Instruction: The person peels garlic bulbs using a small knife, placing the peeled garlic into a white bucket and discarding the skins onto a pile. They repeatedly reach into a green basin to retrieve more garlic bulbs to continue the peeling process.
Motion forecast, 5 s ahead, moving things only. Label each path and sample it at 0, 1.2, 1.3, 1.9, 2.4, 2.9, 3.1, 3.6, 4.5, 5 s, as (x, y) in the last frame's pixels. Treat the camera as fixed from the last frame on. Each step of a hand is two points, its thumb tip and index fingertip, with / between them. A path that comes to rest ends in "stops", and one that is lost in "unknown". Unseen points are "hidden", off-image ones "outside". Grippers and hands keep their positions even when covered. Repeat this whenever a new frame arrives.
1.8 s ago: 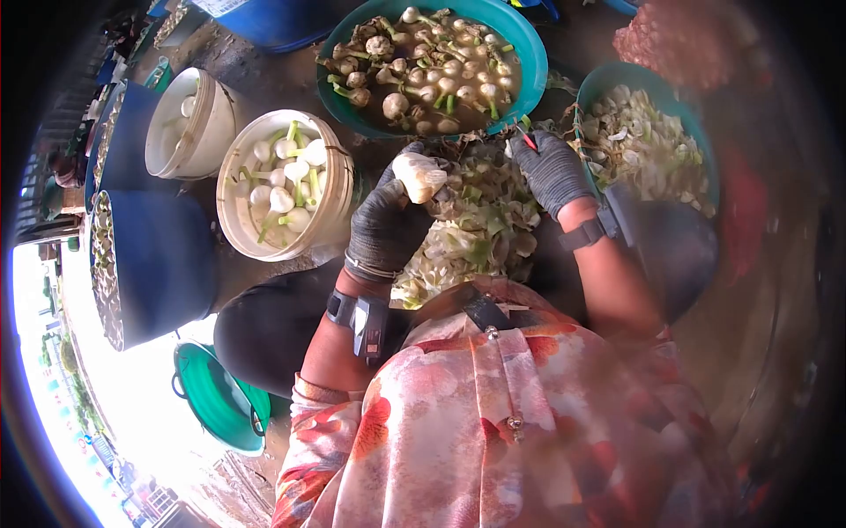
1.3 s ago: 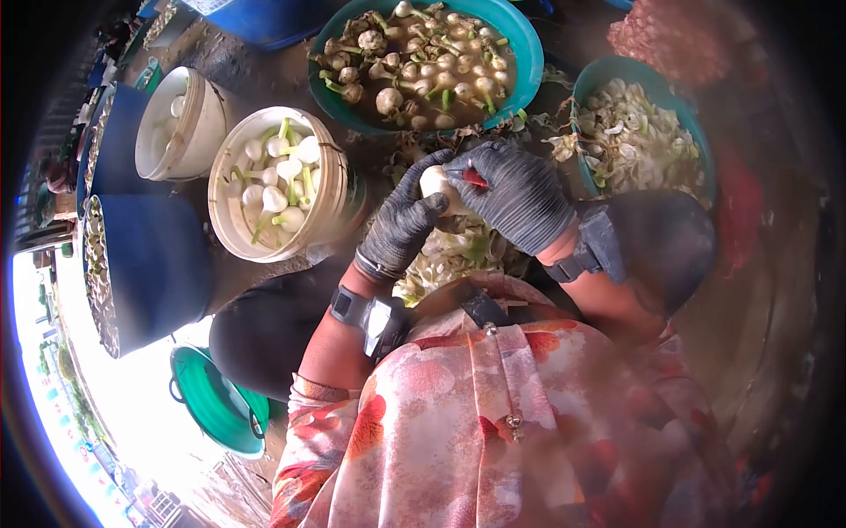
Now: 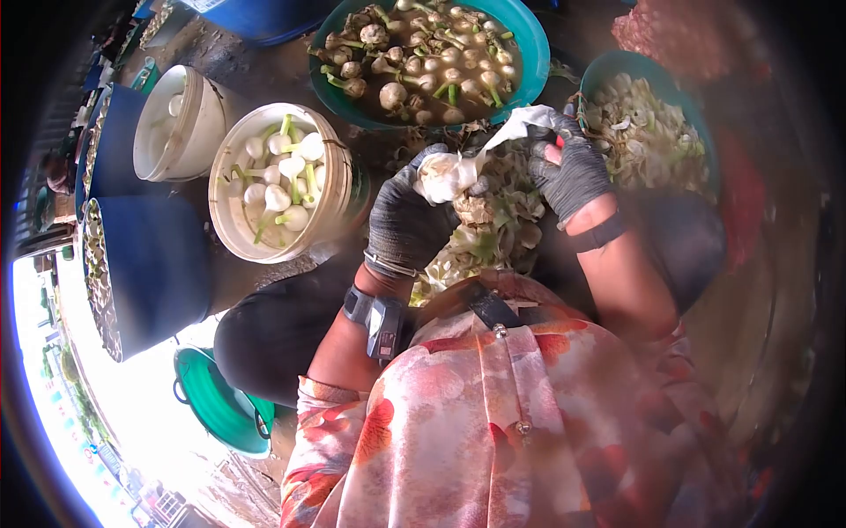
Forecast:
small red-handled knife: (554, 150) (442, 220) (448, 214) (457, 167) (463, 137) (488, 79) (472, 107) (462, 137) (486, 175) (449, 153)
garlic bulb: (442, 177) (435, 179) (448, 174) (452, 163) (444, 165) (414, 153) (406, 153) (421, 153) (435, 171) (280, 184)
left hand: (461, 188)/(460, 159) (400, 225)/(411, 193) (417, 219)/(400, 181) (421, 214)/(416, 157) (439, 191)/(420, 145) (435, 167)/(425, 132) (375, 147)/(398, 124) (410, 148)/(419, 125) (407, 147)/(440, 136) (259, 179)/(300, 131)
right hand: (547, 118)/(544, 112) (413, 252)/(401, 189) (415, 242)/(409, 183) (449, 205)/(452, 156) (437, 155)/(446, 148) (474, 103)/(452, 85) (456, 111)/(456, 101) (445, 141)/(446, 123) (456, 151)/(446, 136) (437, 165)/(440, 157)

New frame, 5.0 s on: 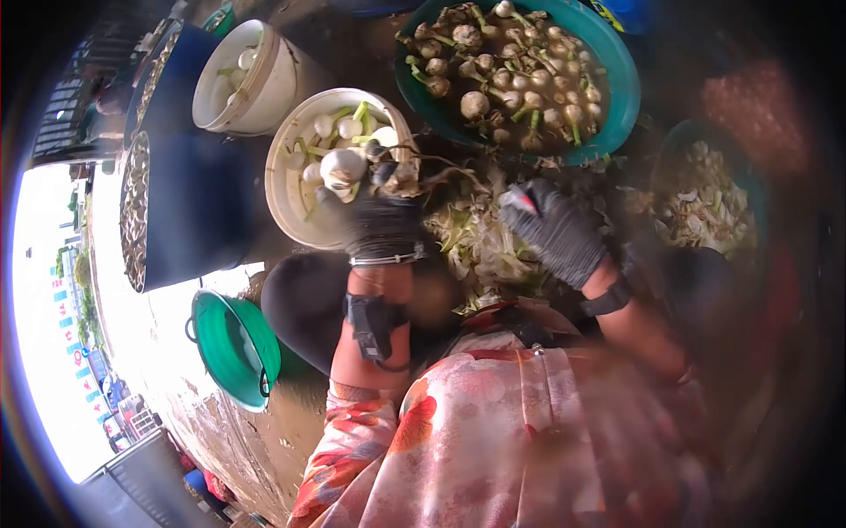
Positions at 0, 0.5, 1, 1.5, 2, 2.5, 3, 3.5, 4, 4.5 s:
small red-handled knife: (525, 201) (553, 192) (580, 184) (550, 189) (545, 227) (594, 202) (558, 224) (608, 206) (621, 196) (544, 250)
garlic bulb: (342, 169) (305, 138) stops
garlic bulb with green stem: hidden hidden (560, 120) (522, 185) (514, 218) (519, 222) (526, 222) (504, 230) (493, 233) (508, 244)
left hand: (326, 177)/(380, 140) (560, 117)/(560, 110) (556, 124)/(557, 113) (519, 183)/(523, 168) (522, 229)/(516, 199) (520, 238)/(518, 196) (537, 239)/(529, 199) (489, 239)/(508, 196) (501, 253)/(501, 205) (517, 267)/(520, 215)
right hand: (510, 212)/(514, 200) (543, 220)/(550, 211) (567, 188)/(570, 172) (529, 201)/(541, 170) (535, 237)/(543, 216) (581, 205)/(594, 191) (551, 225)/(563, 215) (583, 207)/(596, 191) (584, 200)/(595, 185) (533, 258)/(537, 238)

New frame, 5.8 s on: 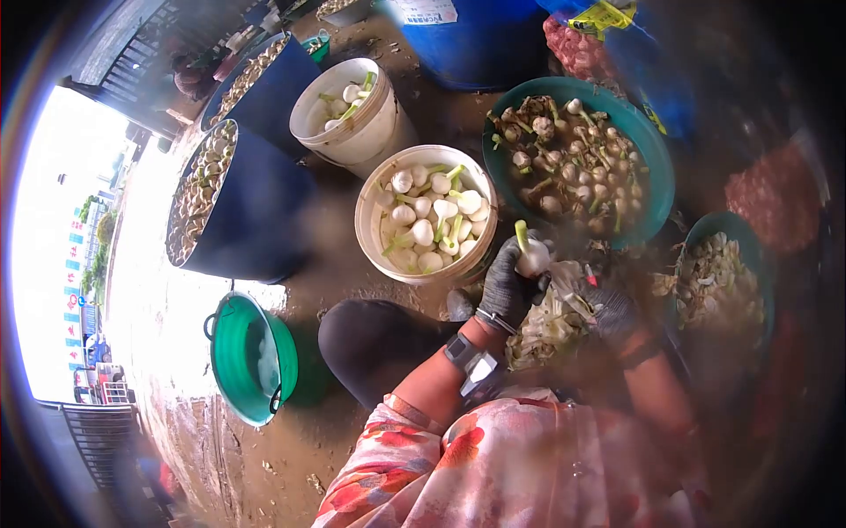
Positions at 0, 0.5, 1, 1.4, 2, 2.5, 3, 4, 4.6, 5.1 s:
small red-handled knife: (591, 277) (564, 312) (618, 276) (657, 246) (609, 283) (616, 287) (634, 268) (614, 291) (628, 297) (609, 299)
garlic bulb with green stem: hidden hidden hidden (629, 200) (585, 268) (591, 283) (601, 282) (589, 288) (591, 298) (589, 311)
left hand: (509, 241)/(532, 233) (447, 78)/(452, 66) (615, 237)/(614, 227) (628, 217)/(625, 213) (583, 277)/(581, 254) (594, 297)/(586, 271) (599, 293)/(597, 265) (593, 300)/(590, 271) (595, 305)/(600, 273) (597, 336)/(597, 288)
right hand: (574, 284)/(566, 287) (563, 317)/(572, 316) (598, 289)/(599, 293) (639, 237)/(657, 229) (587, 289)/(601, 250) (611, 285)/(619, 281) (623, 274)/(626, 271) (615, 294)/(621, 286) (615, 300)/(621, 281) (603, 305)/(611, 298)

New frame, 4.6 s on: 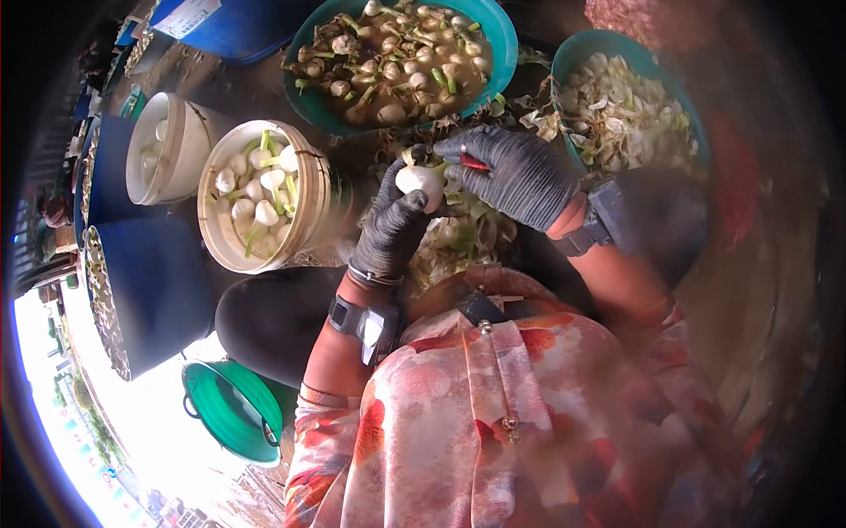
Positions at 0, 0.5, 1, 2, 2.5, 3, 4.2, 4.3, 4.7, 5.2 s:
small red-handled knife: (469, 161) (458, 173) (453, 169) (408, 216) hidden hidden (458, 129) (483, 111) (463, 148) (460, 137)
garlic bulb with green stem: (420, 186) (435, 201) (420, 197) (148, 126) hidden hidden hidden hidden hidden hidden
garlic bulb with green stem: hidden hidden hidden hidden hidden (435, 59) (410, 172) (403, 174) (409, 168) (418, 170)
left hand: (418, 194)/(425, 152) (457, 223)/(436, 169) (436, 220)/(416, 167) (132, 137)/(158, 107) (447, 68)/(445, 83) (436, 86)/(437, 85) (413, 186)/(400, 147) (401, 187)/(398, 142) (413, 175)/(408, 146) (424, 183)/(415, 152)
right hand: (452, 173)/(450, 147) (453, 184)/(462, 171) (435, 186)/(450, 173) (404, 231)/(420, 209) (429, 203)/(438, 196) (438, 114)/(454, 105) (428, 143)/(436, 138) (458, 118)/(464, 122) (436, 151)/(442, 132) (443, 144)/(454, 141)

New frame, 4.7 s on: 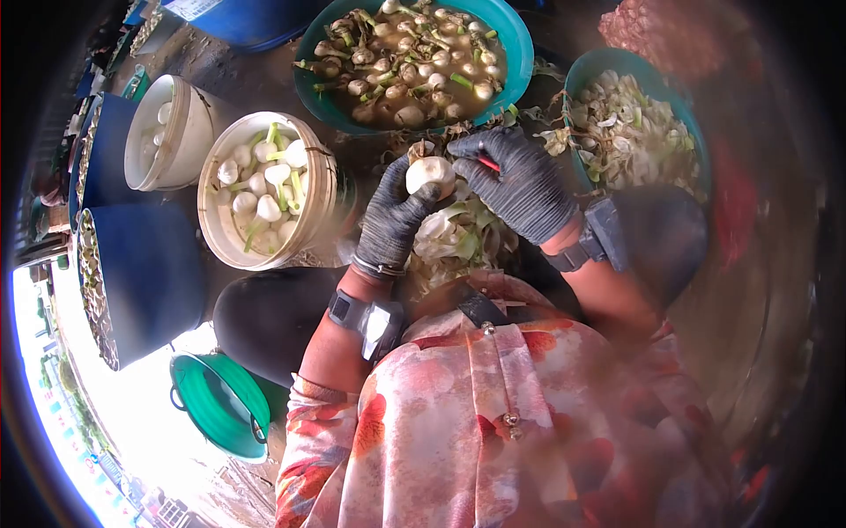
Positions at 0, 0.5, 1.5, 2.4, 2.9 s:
small red-handled knife: (486, 162) (481, 149) (466, 177) (423, 194) (400, 203)
garlic bulb with green stem: (430, 177) (437, 179) (443, 205) (374, 182) (156, 101)
left hand: (435, 185)/(428, 154) (444, 194)/(434, 160) (462, 226)/(446, 164) (355, 168)/(362, 142) (156, 107)/(171, 86)
right hand: (460, 163)/(467, 144) (465, 155)/(474, 153) (451, 190)/(458, 175) (410, 158)/(407, 148) (388, 217)/(400, 210)

